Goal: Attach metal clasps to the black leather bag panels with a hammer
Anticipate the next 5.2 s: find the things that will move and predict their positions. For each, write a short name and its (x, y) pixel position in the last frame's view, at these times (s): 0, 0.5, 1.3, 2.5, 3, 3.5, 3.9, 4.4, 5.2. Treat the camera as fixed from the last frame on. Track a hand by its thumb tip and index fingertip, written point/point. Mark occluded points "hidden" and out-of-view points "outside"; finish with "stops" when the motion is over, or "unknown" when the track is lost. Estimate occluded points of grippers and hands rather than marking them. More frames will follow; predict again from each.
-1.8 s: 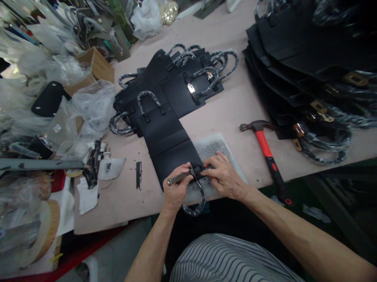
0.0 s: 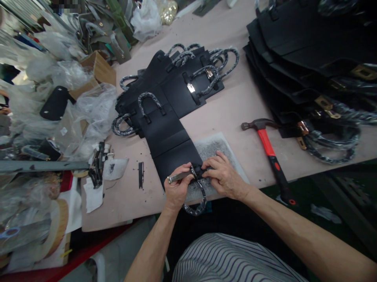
claw hammer with red and black handle: (270, 153) (270, 153) (270, 153) (270, 153) (270, 153) (270, 153) (270, 153) (270, 153) (274, 168)
silver two-pronged punch: (180, 176) (183, 178) (183, 180) (186, 182) (186, 186) (185, 184) (184, 182) (187, 176) (189, 174)
left hand: (192, 175)/(190, 171) (192, 175)/(192, 173) (192, 176)/(192, 174) (193, 176)/(194, 176) (194, 179)/(195, 177) (193, 178)/(194, 176) (193, 175)/(193, 174) (194, 173)/(195, 172) (194, 174)/(197, 174)

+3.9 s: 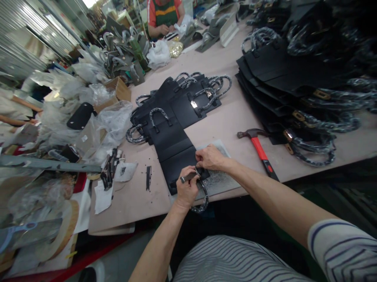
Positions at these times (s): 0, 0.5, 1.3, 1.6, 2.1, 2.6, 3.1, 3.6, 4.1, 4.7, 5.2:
claw hammer with red and black handle: (262, 155) (262, 155) (264, 166) (247, 167) (242, 169) (255, 157) stops
silver two-pronged punch: (188, 177) (192, 172) (196, 168) (196, 168) (197, 170) (197, 166) (190, 169) (184, 165) (144, 178) (139, 189) (139, 189)
left hand: (196, 174)/(196, 173) (197, 173)/(198, 171) (197, 174)/(199, 173) (197, 174)/(199, 173) (198, 174)/(200, 174) (198, 174)/(200, 173) (195, 171)/(196, 169) (188, 168)/(190, 166) (151, 177)/(154, 178) (167, 184)/(167, 182) (175, 189)/(181, 188)
right hand: (198, 163)/(200, 162) (230, 155)/(230, 152) (251, 159)/(256, 164) (234, 172)/(247, 177) (230, 176)/(245, 180) (249, 156)/(253, 163) (203, 180)/(202, 164) (206, 179)/(202, 166) (198, 188)/(193, 175) (194, 180)/(194, 176) (194, 178)/(193, 179)

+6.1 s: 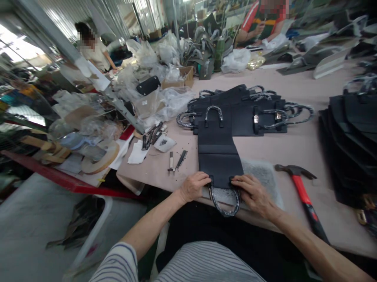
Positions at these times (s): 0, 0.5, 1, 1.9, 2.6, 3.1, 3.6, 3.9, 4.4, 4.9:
flat dark metal chisel: (182, 160) (182, 160) (177, 157) (196, 165) (199, 168) (197, 167) (206, 170) (208, 173) stops

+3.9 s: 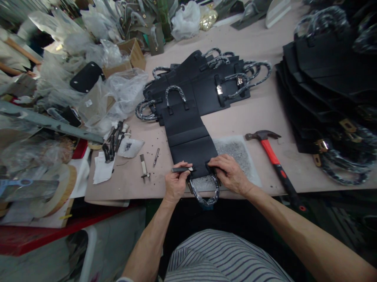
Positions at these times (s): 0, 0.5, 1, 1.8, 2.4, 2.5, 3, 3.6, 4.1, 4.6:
claw hammer with red and black handle: (274, 162) (274, 162) (274, 162) (274, 162) (274, 162) (274, 162) (274, 162) (275, 176) (256, 175) (300, 165)
flat dark metal chisel: (181, 169) (182, 170) (182, 171) (185, 171) (190, 170) stops
left hand: (188, 170)/(188, 165) (188, 171)/(188, 165) (188, 170)/(187, 165) (190, 171)/(190, 166) (193, 170)/(196, 167) stops
right hand: (217, 169)/(208, 167) (218, 169)/(208, 167) (218, 169)/(208, 167) (218, 170)/(208, 167) (218, 170)/(208, 167) (218, 169)/(208, 167) (257, 161)/(253, 154) (262, 161)/(265, 165) (247, 190)/(259, 197) (264, 189)/(264, 192)

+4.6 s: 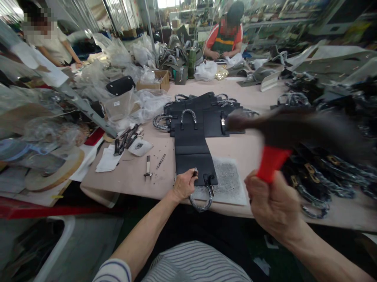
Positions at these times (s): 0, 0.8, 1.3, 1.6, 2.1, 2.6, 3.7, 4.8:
claw hammer with red and black handle: (270, 172) (255, 185) (255, 185) (255, 185) (255, 185) (255, 185) (255, 185) (258, 190)
right hand: (248, 180)/(248, 187) (221, 177)/(223, 167) (204, 181)/(202, 171) (204, 182)/(202, 173) unknown

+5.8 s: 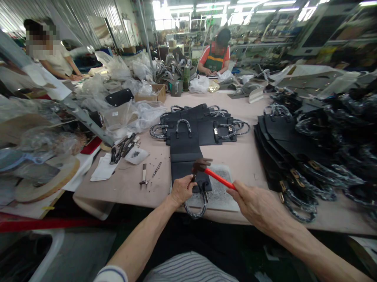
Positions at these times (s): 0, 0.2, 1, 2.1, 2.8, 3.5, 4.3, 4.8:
claw hammer with red and black handle: (236, 189) (270, 174) (244, 186) stops
flat dark metal chisel: (194, 179) (194, 175) (194, 176) (166, 167) (166, 173) (166, 173) (166, 173) hidden
thin metal hole punch: (157, 170) (157, 170) (157, 170) (157, 170) (159, 166) (159, 168) (162, 166) (179, 169)
left hand: (194, 181)/(196, 179) (194, 181)/(196, 179) (194, 181)/(196, 179) (164, 175)/(162, 176) (162, 172)/(162, 173) (155, 167)/(155, 168) (163, 170)/(161, 171) (181, 170)/(179, 166)
right hand: (229, 188)/(237, 196) (246, 179)/(247, 186) (228, 182)/(230, 175) (196, 189)/(196, 175) stops

